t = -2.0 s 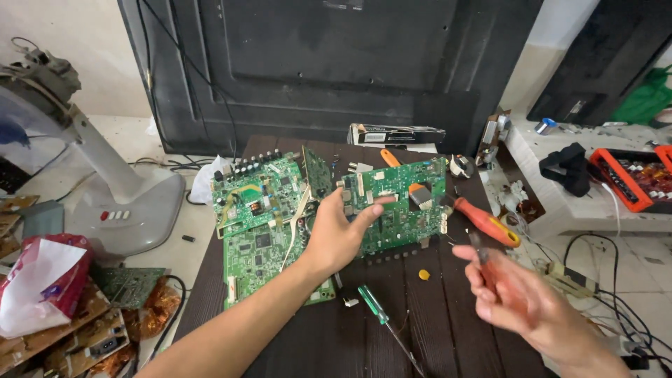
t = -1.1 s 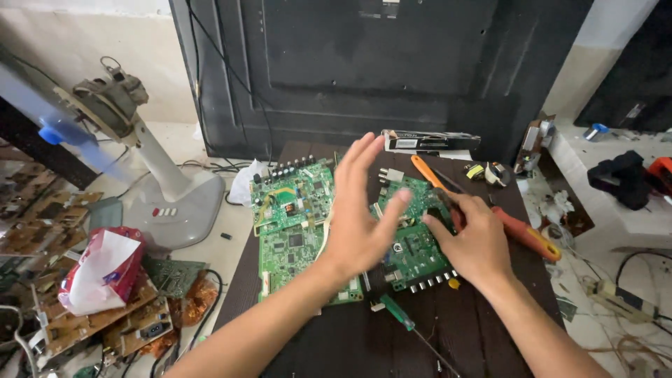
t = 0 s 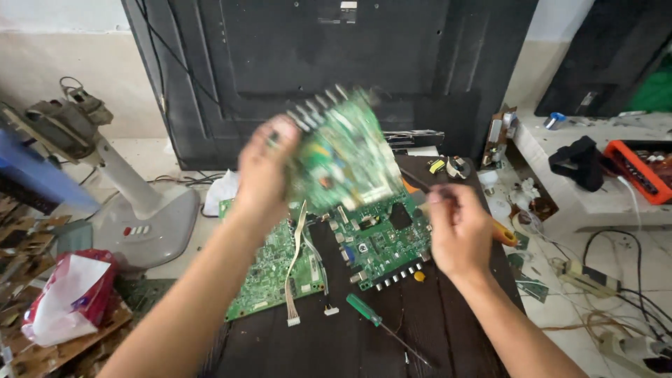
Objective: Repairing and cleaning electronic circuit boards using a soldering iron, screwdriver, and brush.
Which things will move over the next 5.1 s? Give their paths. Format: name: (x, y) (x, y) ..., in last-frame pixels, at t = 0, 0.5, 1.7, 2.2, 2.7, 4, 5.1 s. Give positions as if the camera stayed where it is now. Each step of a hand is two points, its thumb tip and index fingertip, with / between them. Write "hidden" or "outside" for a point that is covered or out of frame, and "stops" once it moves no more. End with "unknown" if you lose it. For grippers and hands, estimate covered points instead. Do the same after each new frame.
green circuit board with yellow trace and RCA jacks: (341, 153) (378, 212) (380, 243) (376, 243) (378, 244) (378, 241) (369, 239)
red-handled cutting pliers: (443, 202) (454, 219) (414, 228) (411, 228) (412, 225) (411, 225) (393, 232)
left hand: (298, 132)/(289, 123) (347, 170)/(369, 157) (349, 197)/(370, 196) (353, 194)/(369, 198) (346, 199)/(368, 196) (348, 198)/(361, 196) (341, 199)/(355, 194)
right hand: (430, 200)/(434, 193) (431, 208)/(446, 192) (398, 225)/(409, 216) (393, 227)/(411, 221) (394, 226)/(414, 221) (395, 225)/(413, 222) (377, 227)/(399, 223)

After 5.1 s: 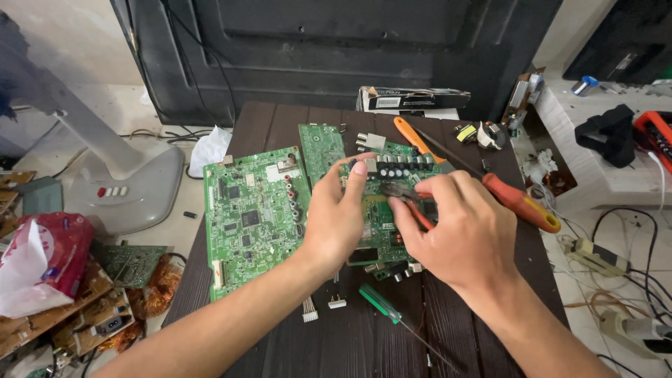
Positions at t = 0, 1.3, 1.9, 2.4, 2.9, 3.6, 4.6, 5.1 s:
green circuit board with yellow trace and RCA jacks: (384, 212) (390, 212) (398, 209) (388, 180) (367, 162) (368, 163) (374, 172) (382, 173)
red-handled cutting pliers: (414, 205) (404, 191) (447, 221) (469, 287) (480, 297) stops
left hand: (353, 163)/(368, 157) (358, 168)/(369, 161) (358, 166)/(374, 155) (331, 147)/(353, 127) (292, 132)/(320, 115) (298, 134)/(325, 116) (312, 138)/(339, 122) (316, 139)/(343, 123)
right hand: (396, 199)/(422, 194) (401, 185)/(422, 176) (434, 225)/(453, 208) (447, 287)/(447, 268) (350, 279)/(353, 282) (341, 296)/(343, 284) (341, 296)/(339, 287) (363, 300)/(367, 301)

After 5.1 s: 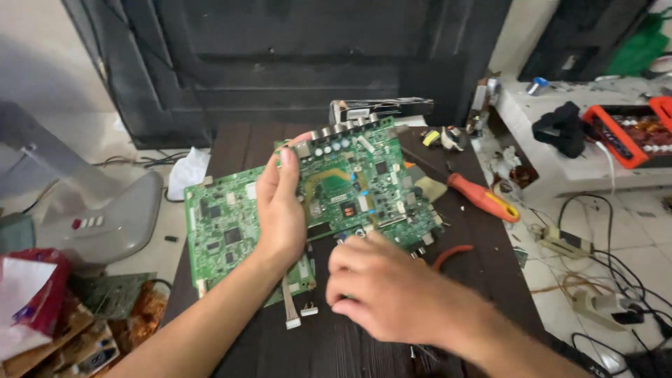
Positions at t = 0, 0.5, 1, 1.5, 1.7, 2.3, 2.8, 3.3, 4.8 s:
orange-handled paintbrush: (416, 173) (416, 173) (416, 173) (413, 149) (505, 156) (425, 224) (420, 218) (433, 210) (445, 210)
left hand: (286, 154)/(311, 138) (296, 155)/(320, 139) (337, 174)/(330, 142) (331, 174)/(331, 146) (331, 172)/(330, 143) (328, 174)/(325, 146) (325, 172)/(323, 147) (327, 172)/(324, 147) (331, 171)/(326, 146)
right hand: (343, 300)/(346, 301) (472, 203)/(466, 195) (440, 189)/(434, 178) (436, 167)/(430, 160) (465, 152)/(486, 123) (395, 227)/(385, 219) (391, 214)/(386, 215) (409, 208)/(399, 208) (400, 211)/(391, 205)

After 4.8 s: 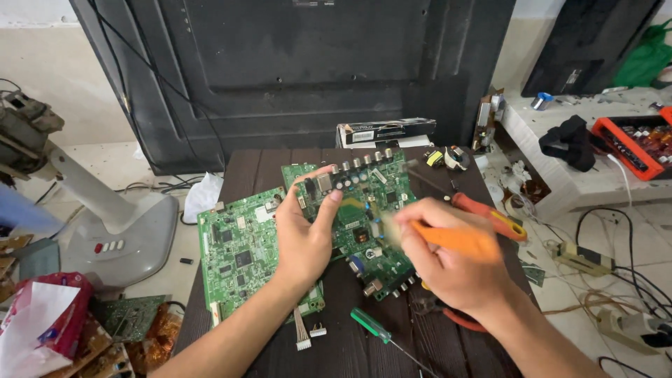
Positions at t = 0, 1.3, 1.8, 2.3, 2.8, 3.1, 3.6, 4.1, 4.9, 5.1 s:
green circuit board with yellow trace and RCA jacks: (361, 205) (356, 201) (364, 206) (358, 205) (368, 204) (365, 210) (371, 208) (376, 225) (391, 217) (380, 223)
orange-handled paintbrush: (441, 236) (396, 265) (408, 273) (401, 262) (384, 280) (420, 265) (476, 228) (478, 281) (512, 209) (487, 226)
left hand: (336, 196)/(331, 171) (287, 184)/(331, 161) (302, 187)/(335, 162) (304, 188)/(338, 169) (313, 188)/(339, 170) (342, 199)/(342, 179) (346, 201)/(345, 176) (374, 237)/(370, 208) (372, 237)/(370, 203) (368, 237)/(367, 210)
right hand: (403, 233)/(395, 228) (351, 256)/(349, 250) (354, 260)/(354, 252) (371, 237)/(367, 225) (366, 247)/(351, 235) (403, 229)/(395, 217) (433, 202)/(436, 193) (425, 246)/(421, 225) (468, 217)/(470, 181) (442, 240)/(413, 220)

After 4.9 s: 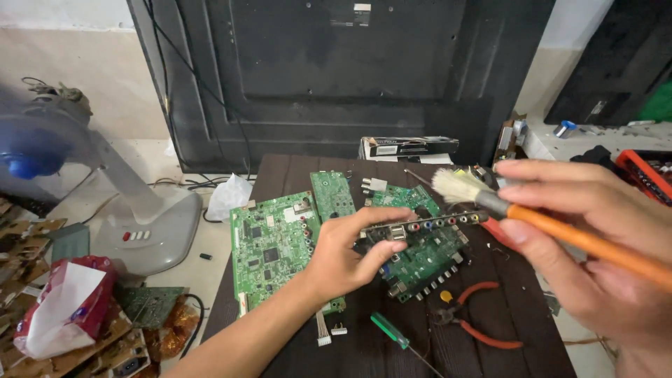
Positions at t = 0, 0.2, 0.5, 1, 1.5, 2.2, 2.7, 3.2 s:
green circuit board with yellow trace and RCA jacks: (422, 227) (411, 231) (412, 227) (412, 220) (410, 218) (403, 207) (397, 203) (411, 203)
orange-handled paintbrush: (546, 225) (520, 239) (510, 238) (527, 222) (513, 231) (474, 282) (457, 272) (440, 289)
left hand: (403, 244)/(403, 212) (399, 244)/(400, 219) (394, 237)/(390, 215) (391, 237)/(393, 216) (391, 230)/(396, 205) (379, 215)/(383, 192) (370, 208)/(376, 188) (369, 209)/(374, 189)
right hand: (501, 231)/(505, 197) (475, 250)/(448, 229) (465, 236)/(439, 216) (458, 231)/(443, 216) (471, 237)/(454, 219) (444, 249)/(442, 231) (426, 251)/(418, 226) (421, 259)/(409, 235)

